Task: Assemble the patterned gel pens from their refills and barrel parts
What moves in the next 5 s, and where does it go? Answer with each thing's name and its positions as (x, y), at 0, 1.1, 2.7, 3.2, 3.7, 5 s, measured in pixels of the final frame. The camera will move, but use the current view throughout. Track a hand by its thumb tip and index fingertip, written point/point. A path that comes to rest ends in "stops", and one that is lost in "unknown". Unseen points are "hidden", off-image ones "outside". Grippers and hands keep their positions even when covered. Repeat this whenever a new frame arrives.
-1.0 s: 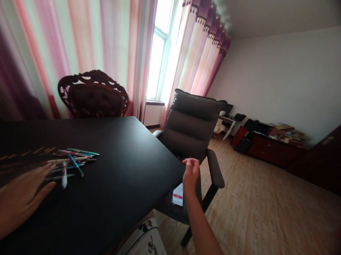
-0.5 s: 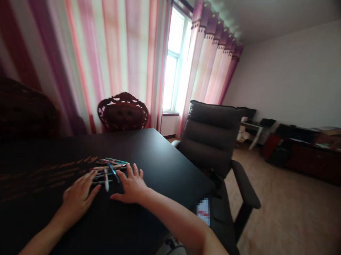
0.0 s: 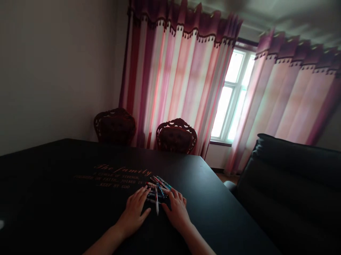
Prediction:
patterned pen barrel: (157, 196) (157, 190) (153, 209) (155, 211) (157, 213) (153, 208)
white pen grip section: (157, 208) (163, 194) (162, 208) (163, 210) (165, 211) (173, 209)
bunch of patterned gel pens: (159, 191) (165, 185) (157, 186) stops
blue gel pen with dark grip: (161, 191) (172, 185) (176, 191) stops
left hand: (146, 208)/(151, 191) (158, 194)/(163, 183) (155, 207)/(153, 213) unknown
right hand: (167, 204)/(166, 193) (182, 199)/(174, 190) unknown

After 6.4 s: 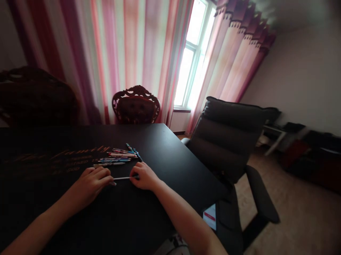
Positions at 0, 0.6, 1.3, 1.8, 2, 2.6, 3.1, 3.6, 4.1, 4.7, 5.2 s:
patterned pen barrel: (111, 183) (113, 176) (107, 181) (108, 180) (110, 181) (109, 182) (99, 170) (88, 168) (96, 181) (98, 182) (94, 173)
white pen grip section: (134, 177) (131, 176) (128, 175) (127, 174) (130, 181) (130, 175) (129, 179) stops
thin white pen refill: (123, 178) (116, 183) (122, 180) (122, 179) (117, 182) (118, 182) (114, 178) (118, 173) (118, 177) (119, 178) (116, 180)
left hand: (113, 182)/(114, 184) (113, 179)/(117, 176) (112, 183)/(110, 185) (113, 181)/(112, 184) (119, 191)/(116, 183) (117, 185)/(117, 184) (108, 170)/(110, 175) (93, 163)/(98, 171) (102, 183)/(104, 183) (102, 182)/(107, 184) (98, 174)/(100, 173)
right hand: (131, 180)/(131, 178) (127, 182)/(127, 179) (134, 178)/(131, 177) (132, 178)/(131, 176) (135, 185)/(133, 181) (139, 176)/(138, 177) (133, 174)/(134, 175) (130, 172)/(125, 173) (130, 175)/(126, 176) (129, 175)/(127, 176) (127, 176)/(124, 177)

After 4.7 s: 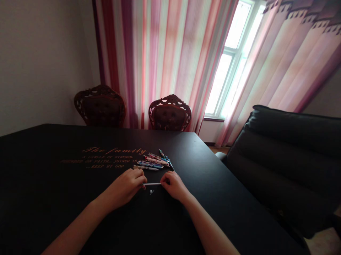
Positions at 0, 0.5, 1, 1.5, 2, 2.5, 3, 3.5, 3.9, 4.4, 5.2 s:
patterned pen barrel: (142, 186) (139, 176) (138, 184) (138, 184) (138, 184) (138, 184) (137, 184) (137, 178) (141, 182) (154, 184) (146, 180)
blue gel pen with dark grip: (170, 165) (170, 165) (170, 165) (172, 167) (168, 159) stops
left hand: (143, 185)/(147, 188) (140, 177)/(141, 175) (136, 168)/(139, 176) (131, 164)/(140, 175) (147, 171)/(148, 173) (156, 165)/(156, 161) (137, 186)/(139, 184) (141, 177)/(141, 177) (145, 181)/(145, 182) (149, 185)/(150, 182) (147, 184)/(149, 180)
right hand: (164, 183)/(161, 184) (161, 184)/(159, 185) (173, 165)/(167, 170) (175, 175)/(173, 170) (169, 171)/(167, 164) (167, 165)/(164, 161) (153, 181)/(153, 181) (146, 187)/(146, 187) (156, 176)/(154, 176) (154, 179)/(153, 177) (159, 176)/(157, 170)

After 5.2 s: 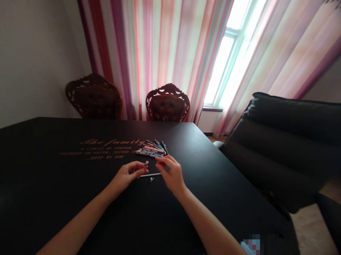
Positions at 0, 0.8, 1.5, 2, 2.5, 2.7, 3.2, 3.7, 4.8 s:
patterned pen barrel: (144, 168) (136, 164) (140, 171) (142, 174) (142, 175) (142, 175) (141, 172) (134, 167) (137, 173)
small plastic clicker piece: (152, 178) (152, 179) (154, 167) (151, 167) (150, 169) (151, 170) hidden hidden hidden
left hand: (146, 173)/(148, 168) (140, 164)/(142, 161) (145, 171)/(146, 169) (147, 175)/(149, 175) (147, 176)/(149, 175) (147, 177)/(149, 176) (145, 172)/(147, 171) (138, 169)/(140, 166) (142, 173)/(145, 172)
right hand: (158, 164)/(155, 159) (152, 177)/(152, 177) (154, 165)/(152, 168) (153, 167)/(152, 164) (152, 168)/(150, 168) (153, 168)/(150, 168) (156, 166)/(153, 165) (157, 172)/(156, 173) (157, 166)/(155, 163)

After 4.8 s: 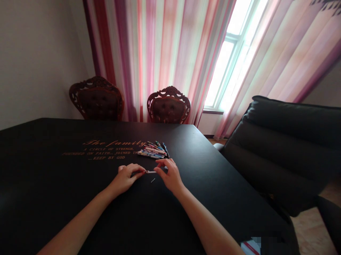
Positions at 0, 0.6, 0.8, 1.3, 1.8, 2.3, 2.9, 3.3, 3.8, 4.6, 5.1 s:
patterned pen barrel: (140, 173) (138, 169) (138, 171) (138, 169) (140, 170) (147, 175) (148, 176) (148, 175) (142, 172) stops
white pen grip section: hidden (172, 161) (172, 160) (164, 166) (165, 163) (181, 157) (180, 158) (177, 158) (170, 159) (166, 163) (164, 166)
thin white pen refill: (152, 172) (144, 156) (145, 158) (143, 157) (146, 159) (158, 164) (159, 166) (158, 164) (153, 165) (154, 167) (153, 169)
small metal spring: (153, 180) (153, 180) (153, 180) (153, 180) (157, 162) (165, 155) (165, 158) (164, 157) (160, 161) hidden hidden
left hand: (144, 173)/(146, 172) (143, 166)/(144, 167) (144, 167)/(144, 168) (143, 167)/(143, 167) (145, 168)/(146, 169) (152, 175)/(152, 178) (152, 177)/(152, 179) (152, 175)/(152, 177) (146, 172)/(147, 173) (146, 174)/(148, 174) (145, 176)/(147, 174)
right hand: (158, 166)/(157, 164) (171, 164)/(169, 161) (176, 163)/(174, 161) (162, 171)/(159, 168) (159, 165)/(161, 166) (170, 157)/(179, 159) (167, 158)/(176, 160) (171, 155)/(172, 162) (170, 159)/(169, 159) (166, 164)/(163, 162) (163, 167)/(161, 165)

